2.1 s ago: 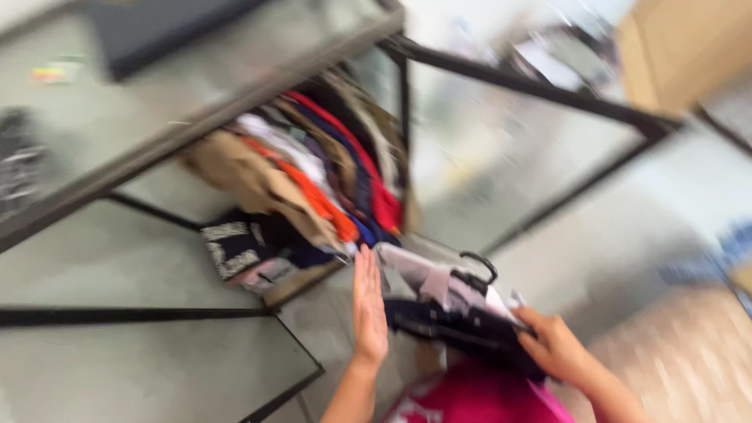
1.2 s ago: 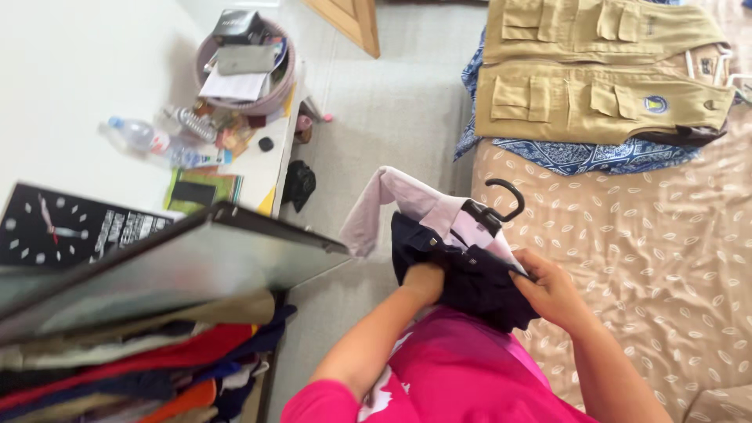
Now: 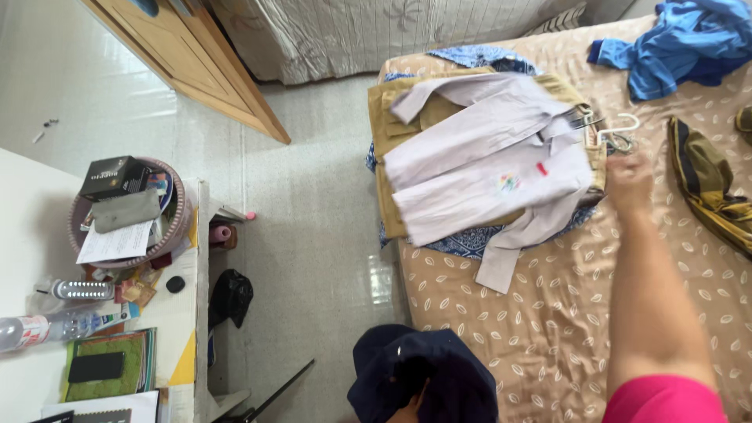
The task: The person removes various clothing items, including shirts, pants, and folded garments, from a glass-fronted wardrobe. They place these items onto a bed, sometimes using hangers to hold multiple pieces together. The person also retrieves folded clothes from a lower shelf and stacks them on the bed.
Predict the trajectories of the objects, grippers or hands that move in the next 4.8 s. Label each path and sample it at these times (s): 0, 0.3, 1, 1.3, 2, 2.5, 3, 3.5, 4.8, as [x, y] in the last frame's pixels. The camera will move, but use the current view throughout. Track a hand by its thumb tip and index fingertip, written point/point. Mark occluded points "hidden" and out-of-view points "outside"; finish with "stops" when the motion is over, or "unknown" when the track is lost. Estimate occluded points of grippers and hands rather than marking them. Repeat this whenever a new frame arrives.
navy skirt: [423, 374] [426, 377] [383, 394] [342, 384] [328, 303] [313, 286] [319, 278] [324, 274] [333, 395]
black plastic hanger: hidden hidden hidden hidden [347, 324] [386, 354] [389, 370] [384, 370] [415, 359]
left hand: [435, 417]/[436, 380] outside/[443, 394] [388, 421]/[374, 400] [319, 370]/[298, 356] [280, 327]/[278, 319] [308, 293]/[307, 294] [317, 297]/[321, 289] [324, 298]/[316, 273] [348, 421]/[329, 367]
right hand: [598, 163]/[607, 153] [469, 291]/[470, 278] [423, 410]/[410, 397] [387, 396]/[370, 390] [392, 288]/[389, 287] [390, 362]/[398, 354] [398, 374]/[400, 364] [394, 377]/[397, 364] [366, 356]/[364, 337]

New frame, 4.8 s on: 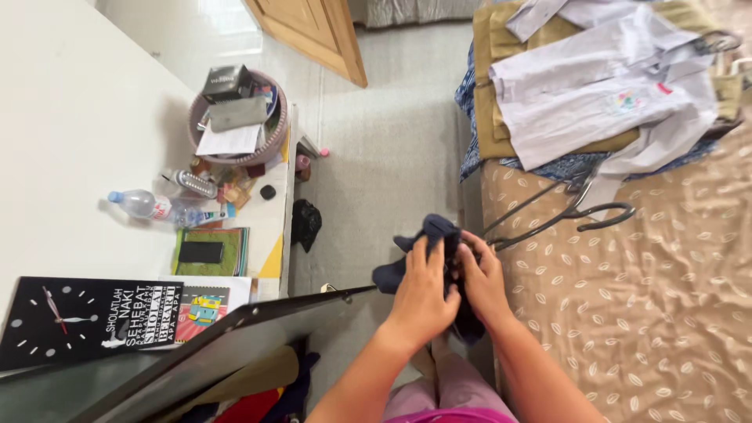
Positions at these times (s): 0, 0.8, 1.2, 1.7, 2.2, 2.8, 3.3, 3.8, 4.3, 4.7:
navy skirt: [432, 270] [455, 291] [490, 285] [509, 298] [508, 293] [519, 256] [530, 251] [505, 242] [511, 223] [444, 267]
black plastic hanger: [552, 214] [585, 153] [575, 288] [557, 295] [575, 260] [632, 232] [580, 189] [580, 186] [553, 160] [466, 234]
left hand: [453, 287]/[439, 237] [431, 239]/[433, 224] [398, 278]/[401, 268] [377, 303]/[383, 291] [400, 264]/[401, 251] [382, 191]/[418, 169] [429, 211]/[418, 212] [432, 229]/[414, 222] [474, 202]/[451, 191] [438, 246]/[425, 237]
right hand: [463, 244]/[459, 230] [482, 348]/[482, 299] [600, 277]/[612, 260] [652, 288]/[718, 249] [661, 289]/[721, 251] [705, 280]/outside [696, 236]/[749, 228] [667, 208]/[665, 188] [581, 196]/[583, 164] [489, 243]/[477, 214]

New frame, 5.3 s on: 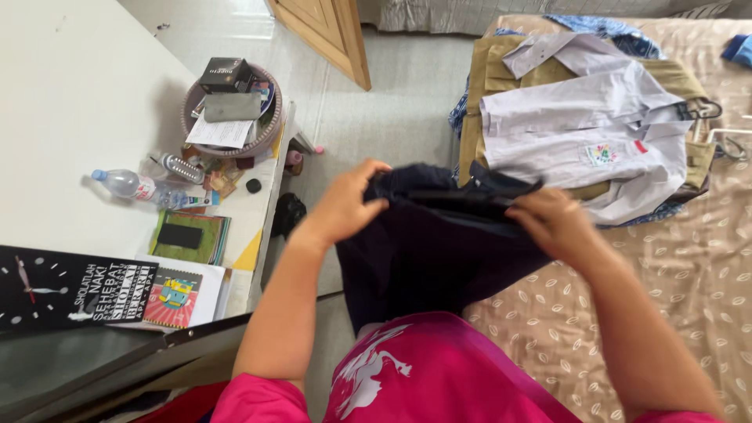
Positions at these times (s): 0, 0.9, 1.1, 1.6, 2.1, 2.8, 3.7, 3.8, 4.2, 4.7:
navy skirt: [435, 247] [465, 115] [496, 94] [552, 105] [536, 123] [519, 159] stops
black plastic hanger: [458, 200] outside outside [705, 35] [661, 73] hidden hidden hidden hidden hidden
left hand: [385, 205]/[390, 172] [388, 71]/[375, 26] [399, 90]/[395, 46] [414, 79]/[403, 58] [414, 98]/[400, 75] [416, 309]/[382, 230] outside outside outside outside
right hand: [519, 216]/[517, 210] [616, 30]/[605, 55] [680, 27]/[666, 44] [700, 64]/[695, 73] [671, 77]/[680, 76] [494, 190]/[483, 157] outside outside outside outside

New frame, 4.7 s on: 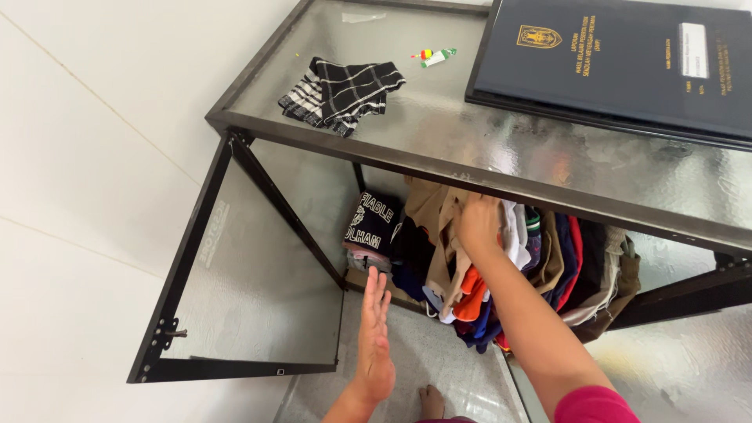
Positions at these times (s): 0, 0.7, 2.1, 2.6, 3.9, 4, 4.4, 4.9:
tan jacket and orange garment on hangers: [452, 241] [448, 239] outside outside outside outside outside outside
left hand: [378, 337]/[371, 275] [376, 331]/[363, 266] [424, 413]/[440, 327] outside outside outside unknown
right hand: [457, 205]/[476, 185] [462, 188]/[470, 172] outside outside unknown

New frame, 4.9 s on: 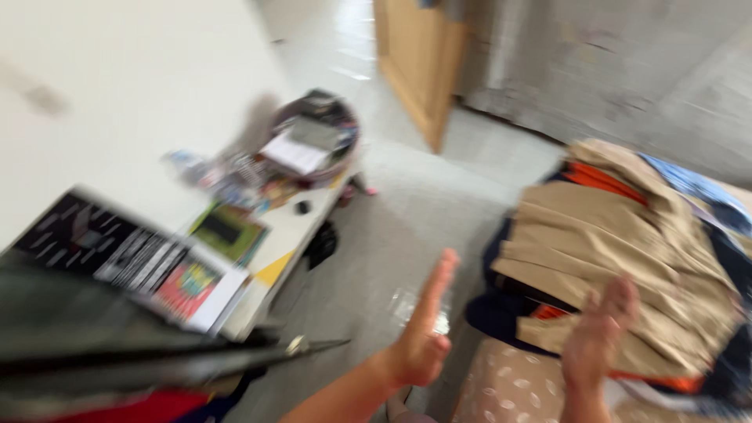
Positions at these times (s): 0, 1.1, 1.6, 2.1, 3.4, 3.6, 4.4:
black-brown T-shirt and white shirt on hangers: outside outside outside outside outside outside [520, 174]
left hand: [440, 342]/[440, 262] outside outside outside outside outside [364, 269]/[368, 195]
right hand: [611, 316]/[631, 283] outside outside outside outside outside [589, 216]/[622, 209]

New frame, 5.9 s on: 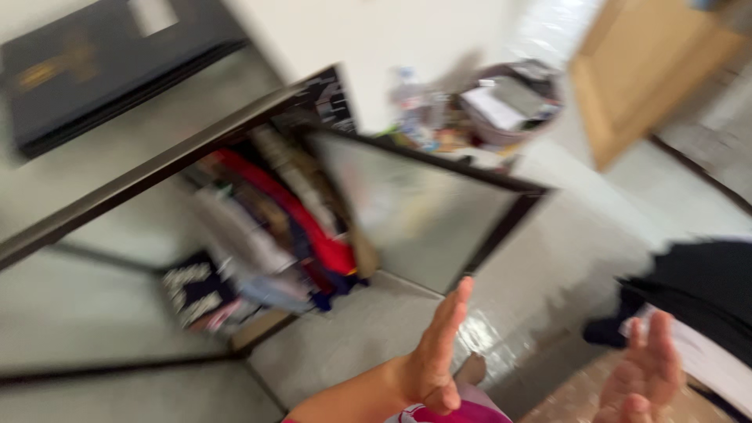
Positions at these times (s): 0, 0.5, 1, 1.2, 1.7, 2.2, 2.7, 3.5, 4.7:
gray T-shirt and floral garment on hangers: [241, 229] [241, 229] [241, 229] [241, 229] [236, 236] [232, 247] [361, 344] [629, 389] outside
left hand: [451, 398]/[457, 303] outside/[200, 364] outside/[134, 406] outside/[129, 400] outside/[127, 388] outside/[115, 382] [176, 406]/[187, 323] [433, 334]/[455, 251] [746, 251]/outside
right hand: [640, 400]/[670, 341] [350, 325]/[338, 269] [235, 196]/[226, 160] [227, 185]/[215, 152] [220, 171]/[220, 159] [254, 226]/[256, 219] [410, 332]/[415, 319] [694, 401]/[713, 403] outside

